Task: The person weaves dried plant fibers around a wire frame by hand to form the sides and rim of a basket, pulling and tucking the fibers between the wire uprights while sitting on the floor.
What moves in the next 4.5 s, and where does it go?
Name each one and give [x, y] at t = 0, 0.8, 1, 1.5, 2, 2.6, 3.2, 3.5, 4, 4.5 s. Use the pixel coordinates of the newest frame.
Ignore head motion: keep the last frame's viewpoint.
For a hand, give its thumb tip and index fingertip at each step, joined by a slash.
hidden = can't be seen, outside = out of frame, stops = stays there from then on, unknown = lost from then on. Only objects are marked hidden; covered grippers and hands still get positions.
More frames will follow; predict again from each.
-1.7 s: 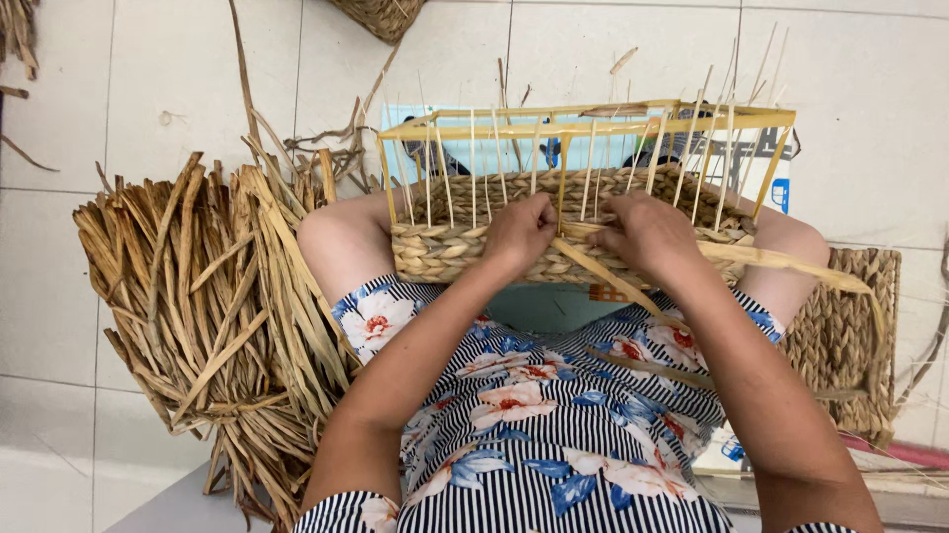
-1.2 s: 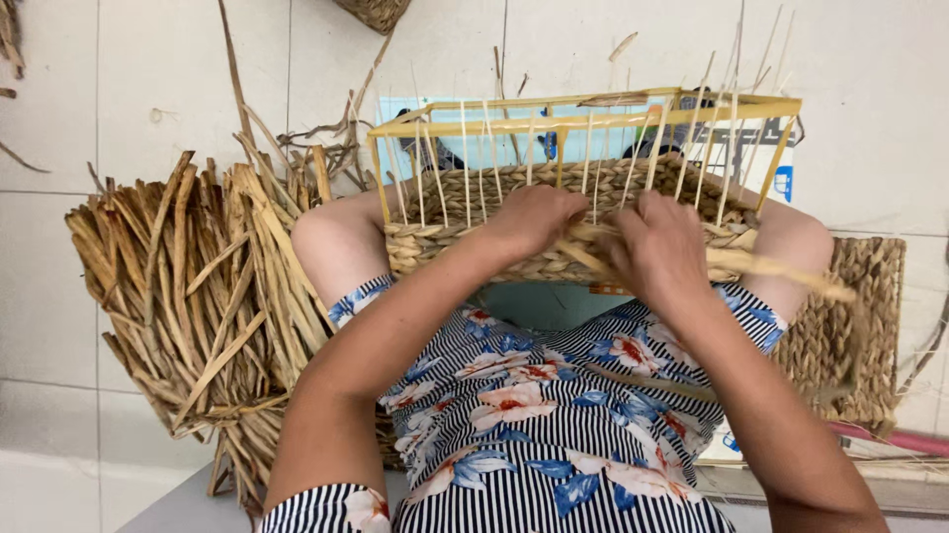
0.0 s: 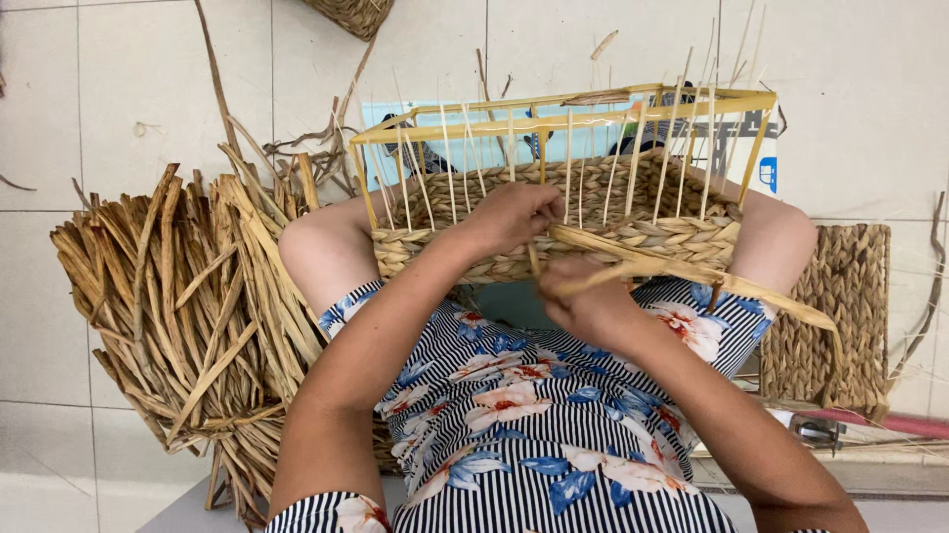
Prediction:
long dried fiber strand: [719, 278] [741, 322] [736, 353] [623, 285] [736, 315] [747, 158] [758, 121] [762, 208] [773, 248] [746, 266]
dried fiber strand with dark tip: [601, 277] [697, 225] [674, 282] [704, 186] [663, 232] [611, 354] [609, 227] [638, 280] [625, 270] [698, 332]
left hand: [549, 223]/[555, 217] [558, 229]/[555, 227] [553, 224]/[552, 219] [565, 220]/[555, 228] [564, 224]/[561, 226] [579, 220]/[574, 213] [568, 216]/[566, 219] [583, 222]/[580, 215] [576, 223]/[585, 216] [579, 217]/[578, 216]
right hand: [547, 285]/[543, 282] [576, 224]/[569, 206] [582, 213]/[574, 230] [610, 220]/[614, 216] [606, 276]/[618, 258] [586, 249]/[595, 250] [601, 230]/[592, 239] [646, 209]/[645, 195] [641, 236]/[640, 222] [603, 286]/[601, 285]

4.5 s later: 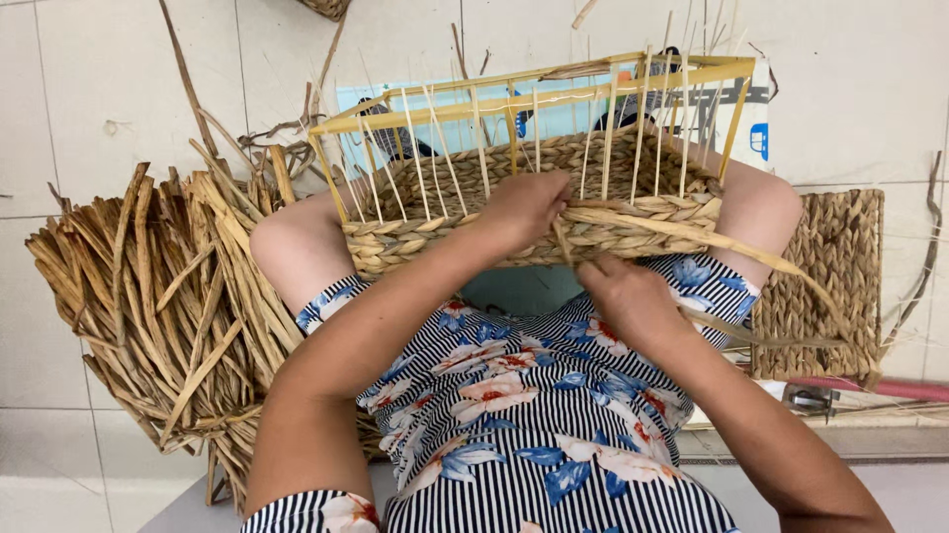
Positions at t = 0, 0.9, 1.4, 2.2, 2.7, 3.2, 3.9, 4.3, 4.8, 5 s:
woven basket with yellow wire frame: [531, 169] [529, 178] [520, 174] [523, 187] [529, 180] stops
long dried fiber strand: [734, 246] [767, 329] [641, 279] [660, 292] [660, 292] [660, 292] [660, 292] [660, 292] [677, 304] [670, 310]
dried fiber strand with dark tip: [690, 314] [638, 231] [624, 200] [665, 220] [665, 220] [665, 220] hidden hidden hidden hidden
wide pale dried fiber strand: hidden hidden hidden [226, 225] [239, 236] [460, 200] [671, 220] [659, 234] [745, 238] [751, 253]
left hand: [564, 202]/[563, 201] [567, 209]/[560, 209] [572, 200]/[572, 214] [232, 235]/[233, 238] [272, 270]/[264, 274] [469, 199]/[468, 187] [588, 219]/[589, 213] [604, 234]/[603, 234] [567, 203]/[567, 195] [564, 235]/[560, 229]
right hand: [592, 271]/[590, 271] [598, 191]/[597, 201] [618, 208]/[623, 173] [697, 183]/[709, 183] [812, 167]/[804, 165] [563, 263]/[558, 264] [748, 238]/[761, 174] [651, 252]/[653, 215] [610, 222]/[613, 214] [591, 221]/[591, 195]

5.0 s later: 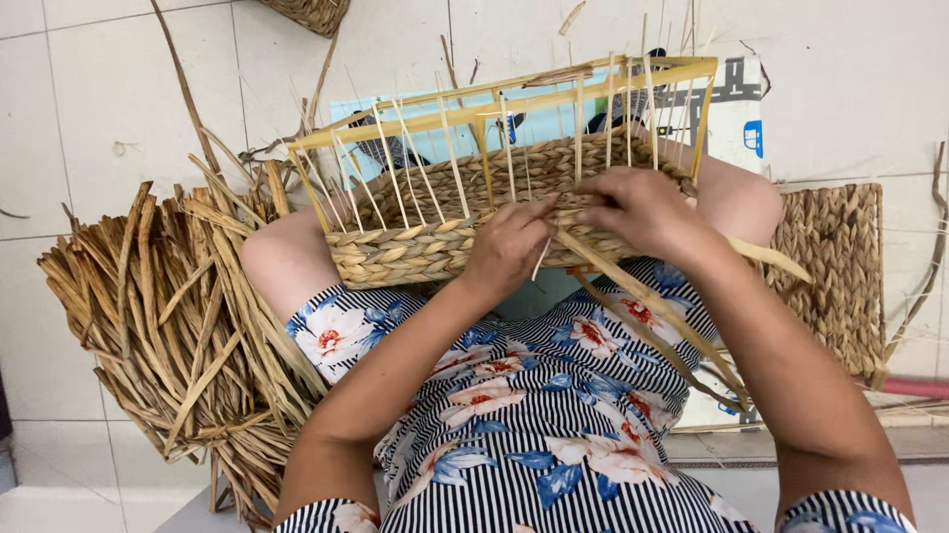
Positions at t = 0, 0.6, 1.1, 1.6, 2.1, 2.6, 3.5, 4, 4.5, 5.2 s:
long dried fiber strand: [660, 306] [729, 284] [717, 135] [702, 197] [657, 229] [716, 190] [742, 194] [774, 167] [774, 168] [716, 219]
wide pale dried fiber strand: [741, 247] [714, 231] [729, 261] [682, 303] [666, 294] [668, 286] [713, 133] [757, 195] [768, 260] [706, 188]
left hand: [554, 236]/[550, 229] [558, 205]/[562, 194] [563, 208]/[558, 212] [571, 198]/[565, 208] [573, 196]/[560, 198] [586, 187]/[583, 192] [592, 206]/[587, 202] [598, 198]/[604, 192] [605, 193]/[589, 187] [630, 200]/[618, 201]
right hand: [582, 221]/[581, 194] [590, 259]/[598, 239] [585, 212]/[587, 194] [616, 216]/[595, 226] [657, 235]/[657, 234] [767, 212]/[767, 202] [607, 200]/[600, 175] [711, 181]/[727, 142] [649, 235]/[673, 229] [710, 202]/[743, 189]

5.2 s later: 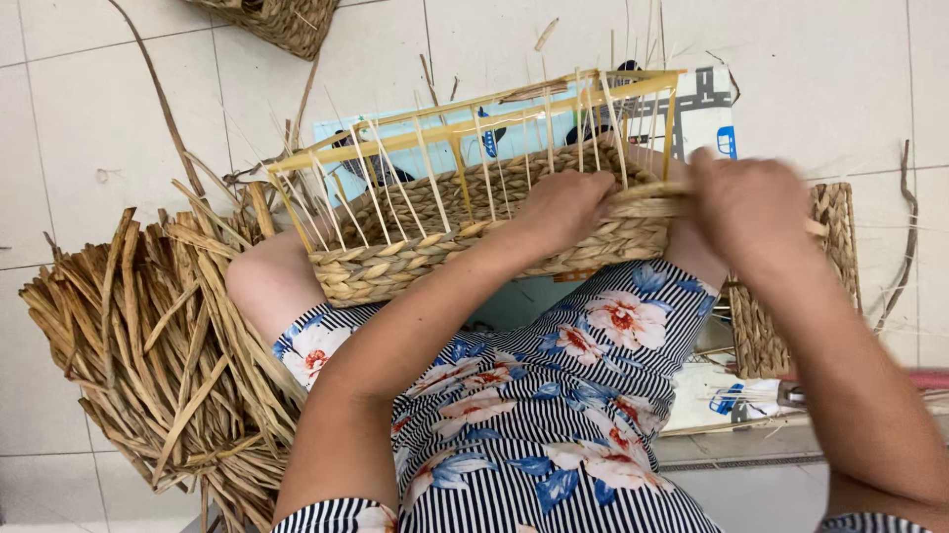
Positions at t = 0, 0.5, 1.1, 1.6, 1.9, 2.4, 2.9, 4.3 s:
long dried fiber strand: [691, 221] [655, 256] [659, 245] [659, 263] [659, 256] [668, 300] [638, 252] [717, 158]
wide pale dried fiber strand: [682, 191] [685, 207] [697, 217] [682, 213] [674, 189] [648, 200] [670, 200] [654, 238]
left hand: [611, 205]/[599, 206] [605, 213]/[600, 206] [590, 212]/[588, 204] [588, 222]/[592, 210] [584, 213]/[584, 214] [603, 200]/[590, 209] [605, 197]/[615, 188] [620, 199]/[613, 191]
right hand: [687, 204]/[717, 190] [619, 200]/[606, 193] [605, 177]/[605, 180] [584, 189]/[582, 174] [610, 205]/[612, 206] [654, 207]/[673, 161] [642, 238]/[664, 224] [619, 183]/[610, 176]

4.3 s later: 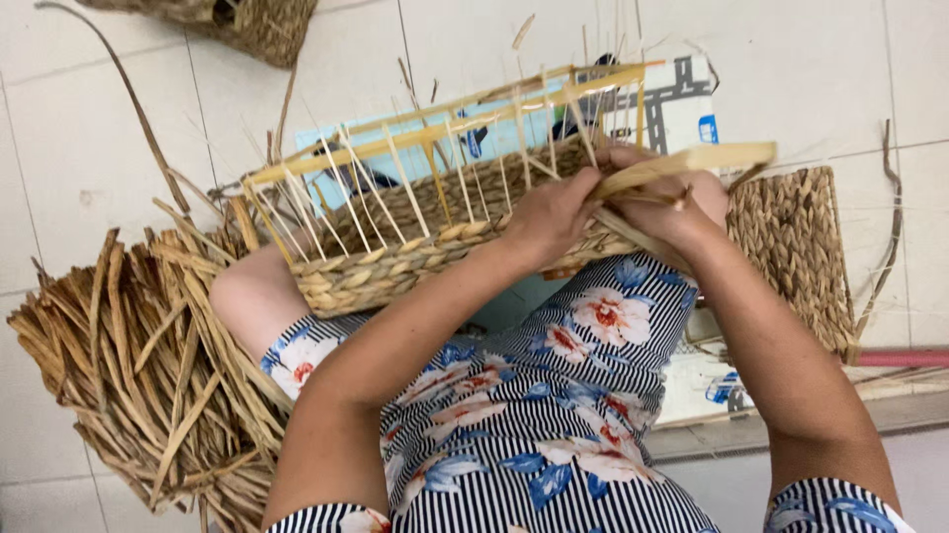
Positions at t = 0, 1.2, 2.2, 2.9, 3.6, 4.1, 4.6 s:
long dried fiber strand: [697, 158] [643, 199] [707, 155] [650, 100] [646, 63] [629, 120] [786, 98]
wide pale dried fiber strand: [641, 240] [627, 247] [653, 182] [664, 236] [673, 239] stops
left hand: [605, 203]/[598, 194] [612, 189]/[619, 182] [629, 198]/[625, 191] [612, 188]/[620, 187] [618, 186]/[623, 181] [612, 187]/[618, 183] [613, 191]/[614, 195]
right hand: [605, 186]/[595, 180] [636, 213]/[653, 210] [647, 225]/[659, 194] [642, 142]/[649, 132] [656, 169]/[659, 169] [745, 140]/[769, 113] [845, 115]/[805, 128]

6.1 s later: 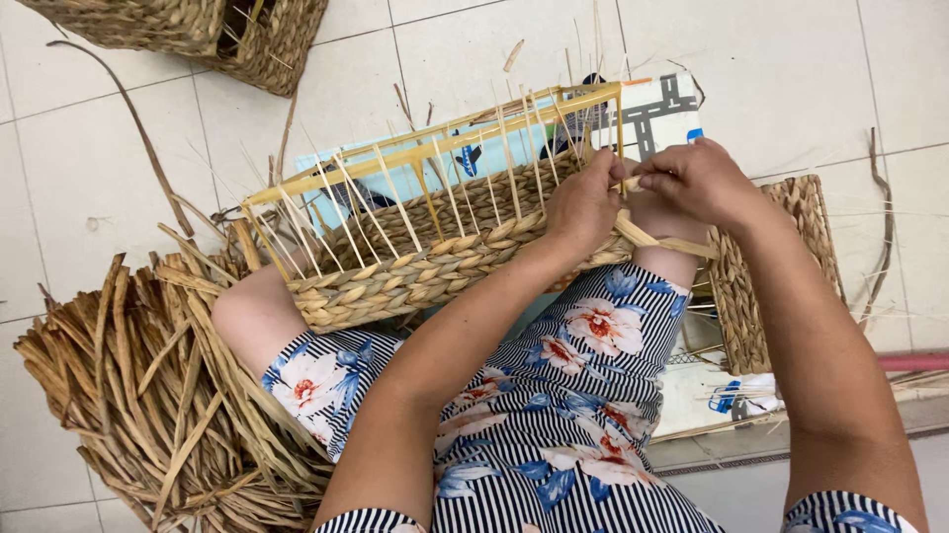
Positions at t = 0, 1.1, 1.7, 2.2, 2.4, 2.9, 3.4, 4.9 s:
long dried fiber strand: [635, 184] [590, 298] [614, 316] [614, 320] stops
wide pale dried fiber strand: [667, 244] [671, 258] [718, 219] [696, 190] [686, 174] [646, 164] [586, 190] [586, 199]
left hand: [614, 190]/[618, 172] [611, 218]/[616, 207] [623, 217]/[617, 203] [605, 208]/[609, 200] [597, 209]/[606, 200] [625, 179]/[600, 147] [578, 218]/[576, 194] [576, 314]/[573, 303]
right hand: [646, 183]/[640, 178] [620, 269]/[618, 269] [666, 223]/[668, 222] [641, 191]/[643, 189] [629, 179]/[630, 175] [638, 172]/[618, 187] [634, 176]/[632, 173] [613, 204]/[620, 201]

